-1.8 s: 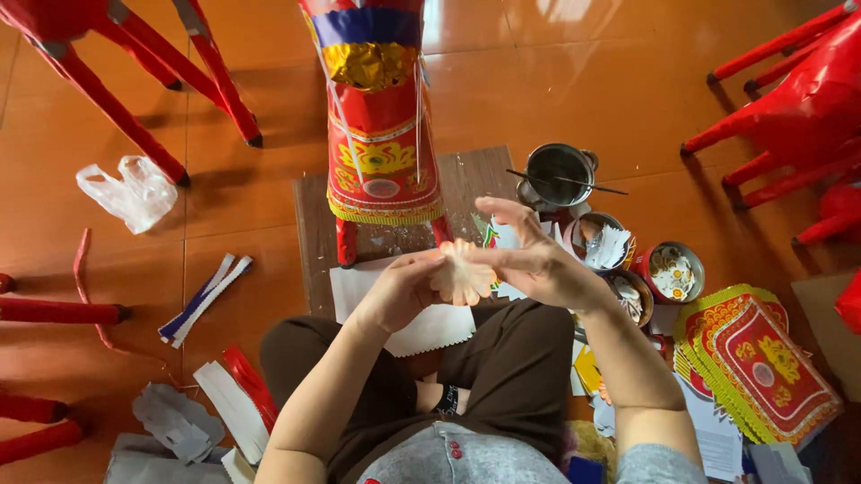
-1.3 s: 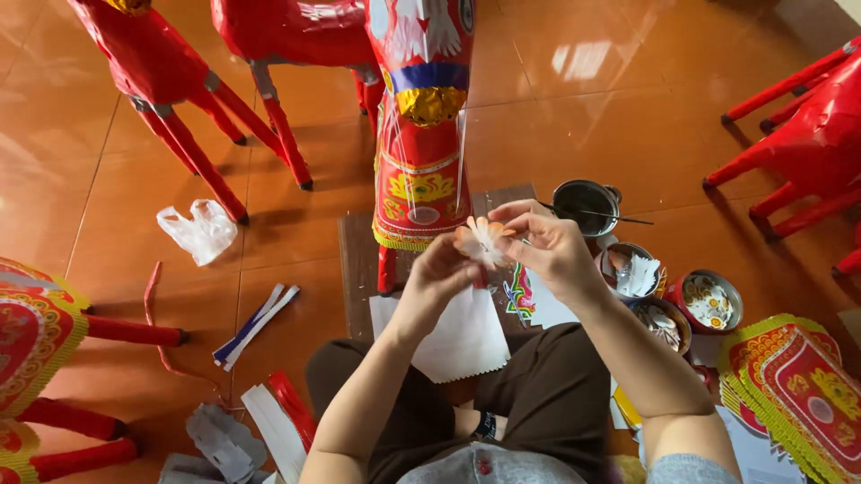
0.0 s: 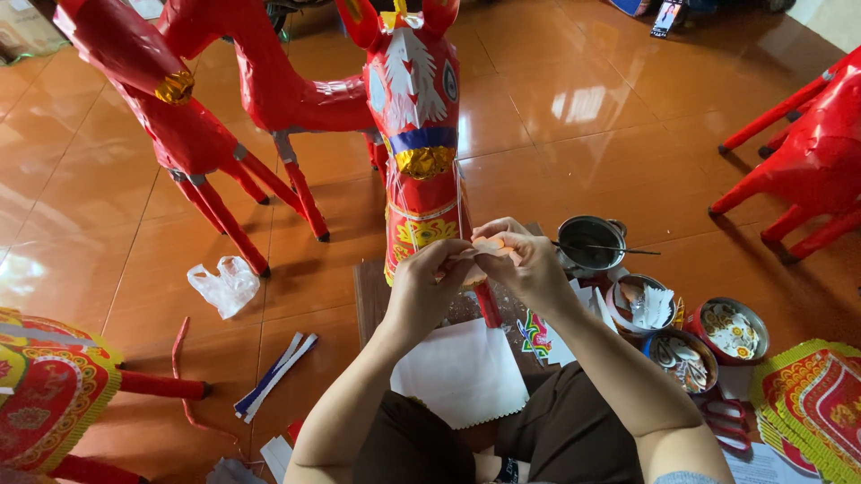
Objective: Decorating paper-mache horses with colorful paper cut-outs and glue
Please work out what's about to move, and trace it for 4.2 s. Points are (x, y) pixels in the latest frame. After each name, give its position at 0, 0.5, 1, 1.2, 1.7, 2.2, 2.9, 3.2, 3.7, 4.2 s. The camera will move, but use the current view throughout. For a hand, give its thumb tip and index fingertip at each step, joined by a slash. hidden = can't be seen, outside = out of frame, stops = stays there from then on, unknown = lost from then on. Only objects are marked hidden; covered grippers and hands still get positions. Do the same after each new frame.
peach paper flower: (487, 249) (482, 245) (479, 247) (464, 238) (433, 173) (401, 42) (403, 34) (406, 34) (405, 37) (404, 45)
left hand: (468, 259)/(472, 247) (464, 258)/(469, 242) (464, 260)/(469, 238) (450, 246)/(452, 213) (418, 179)/(415, 135) (367, 38)/(322, 18) (401, 33)/(367, 10) (404, 35)/(362, 10) (399, 38)/(349, 3) (386, 52)/(344, 20)
right hand: (472, 257)/(473, 259) (470, 255)/(470, 257) (479, 254)/(474, 256) (482, 245)/(472, 250) (446, 162)/(452, 167) (425, 33)/(436, 44) (419, 18)/outside (410, 32)/outside (406, 39)/outside (458, 54)/outside

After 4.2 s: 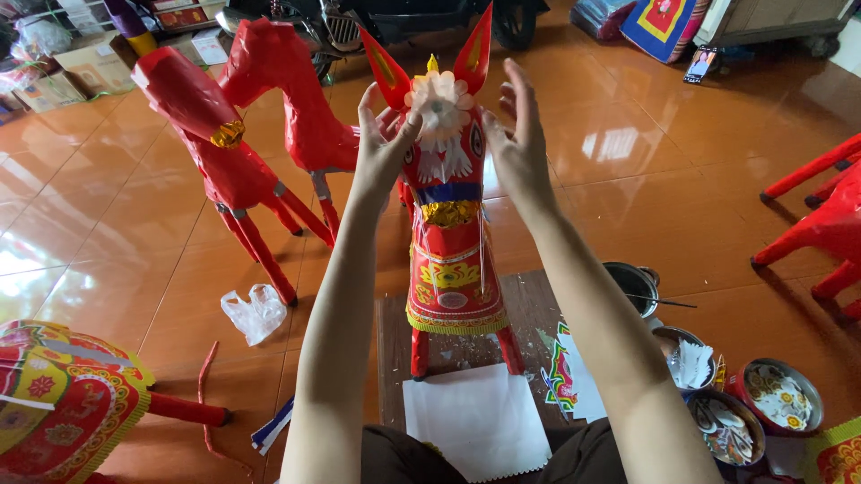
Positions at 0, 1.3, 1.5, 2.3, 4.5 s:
decorated red paper horse: (451, 243) (451, 243) (451, 243) (440, 239) (194, 300)
left hand: (417, 115)/(382, 83) (391, 412)/(391, 407) (391, 407)/(390, 403) (427, 353)/(417, 344) (263, 391)/(257, 397)
right hand: (486, 115)/(509, 65) (610, 333)/(621, 300) (609, 337)/(620, 302) (492, 345)/(498, 332) (365, 466)/(366, 472)

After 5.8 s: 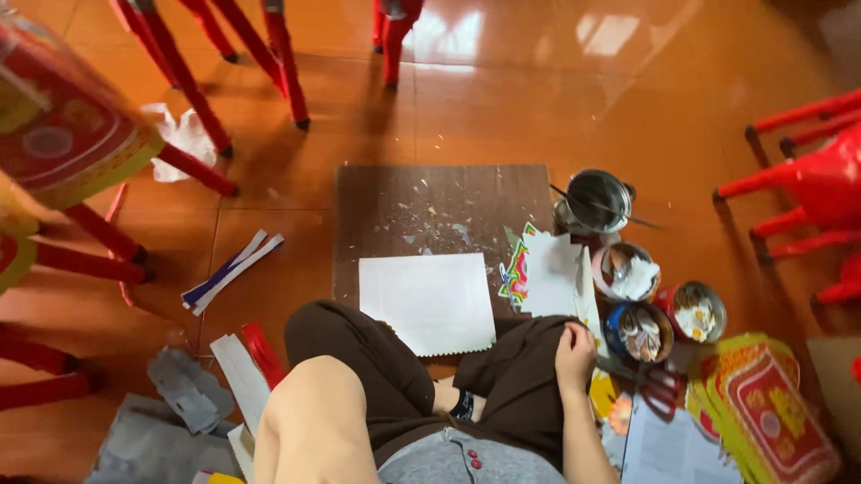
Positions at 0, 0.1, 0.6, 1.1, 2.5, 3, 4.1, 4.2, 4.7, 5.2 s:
red and yellow fringed paper panel with white back: (426, 301) (426, 301) (427, 296) (417, 298) (439, 282) (431, 294) (437, 301) stops
plain red paper horse: hidden hidden hidden hidden hidden hidden outside outside outside (450, 89)
right hand: (568, 330)/(566, 324) (567, 327)/(566, 322) (493, 314)/(497, 304) (467, 315)/(471, 312) (500, 293)/(503, 286) (491, 303)/(495, 284) (251, 10)/outside (251, 9)/outside outside (380, 168)/(389, 160)

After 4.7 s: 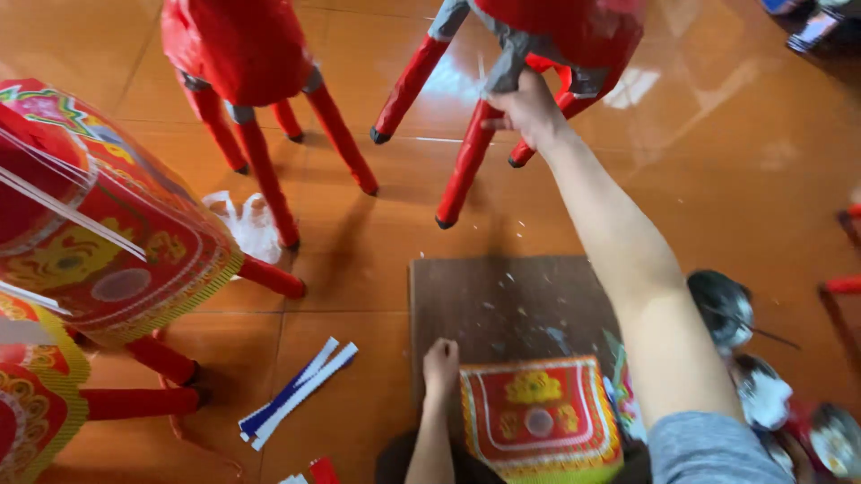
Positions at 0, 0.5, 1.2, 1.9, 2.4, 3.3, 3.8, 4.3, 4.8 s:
plain red paper horse: (565, 27) (616, 214) (593, 263) (605, 262) stops
thin glue brush: hidden hidden hidden hidden hidden hidden hidden (788, 363) (719, 348)
left hand: (453, 343)/(455, 353) (489, 374)/(468, 349) (518, 371)/(498, 352) (524, 374)/(503, 353) (485, 435)/(480, 425) (493, 473)/(492, 457) (478, 449)/(478, 439) (472, 444)/(468, 442) (477, 448)/(476, 439)
right hand: (481, 97)/(488, 82) (525, 306)/(533, 292) (631, 368)/(643, 357) (618, 413)/(620, 399) outside (776, 425)/(766, 428) (700, 300)/(685, 292) (781, 382)/(786, 387) (719, 380)/(729, 364)

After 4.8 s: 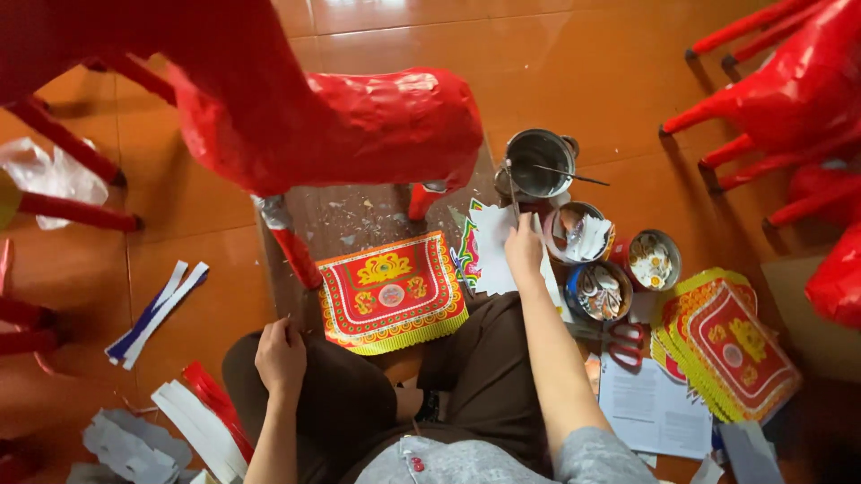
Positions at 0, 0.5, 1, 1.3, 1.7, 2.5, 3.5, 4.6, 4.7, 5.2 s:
plain red paper horse: (323, 128) (323, 128) (349, 135) (339, 140) (333, 145) (341, 143) (343, 140) (332, 144) (333, 153) (333, 153)
thin glue brush: (514, 199) (511, 192) (514, 140) (331, 178) (233, 134) (303, 237) (286, 237) (532, 194) (521, 196) (495, 249)
left hand: (291, 328)/(291, 321) (285, 293)/(271, 283) (291, 218)/(271, 201) (288, 230)/(263, 207) (282, 229)/(261, 220) (287, 229)/(269, 222) (287, 226)/(270, 221) (288, 246)/(256, 215) (278, 258)/(242, 232) (376, 336)/(356, 305)
right hand: (515, 228)/(525, 212) (519, 218)/(510, 219) (499, 222)/(492, 211) (364, 258)/(348, 238) (296, 231)/(280, 201) (341, 270)/(336, 259) (302, 259)/(301, 255) (535, 218)/(536, 211) (524, 222)/(527, 214) (501, 274)/(491, 272)

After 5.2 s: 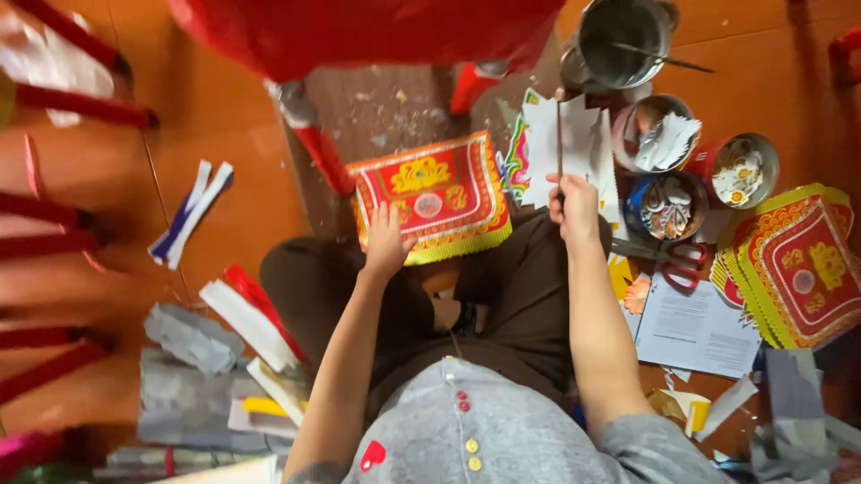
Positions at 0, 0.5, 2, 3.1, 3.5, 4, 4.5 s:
thin glue brush: (560, 145) (454, 226) (618, 133) (639, 59) stops
left hand: (416, 239)/(394, 206) (415, 261)/(391, 213) (407, 233)/(398, 212) (335, 241)/(334, 232) (225, 289)/(224, 291) (226, 395)/(225, 399) (191, 355)/(176, 365)
right hand: (562, 176)/(549, 173) (463, 242)/(452, 230) (617, 177)/(617, 166) (581, 181)/(593, 156) (572, 189)/(581, 167) (550, 194)/(549, 175) (551, 193)/(550, 176)

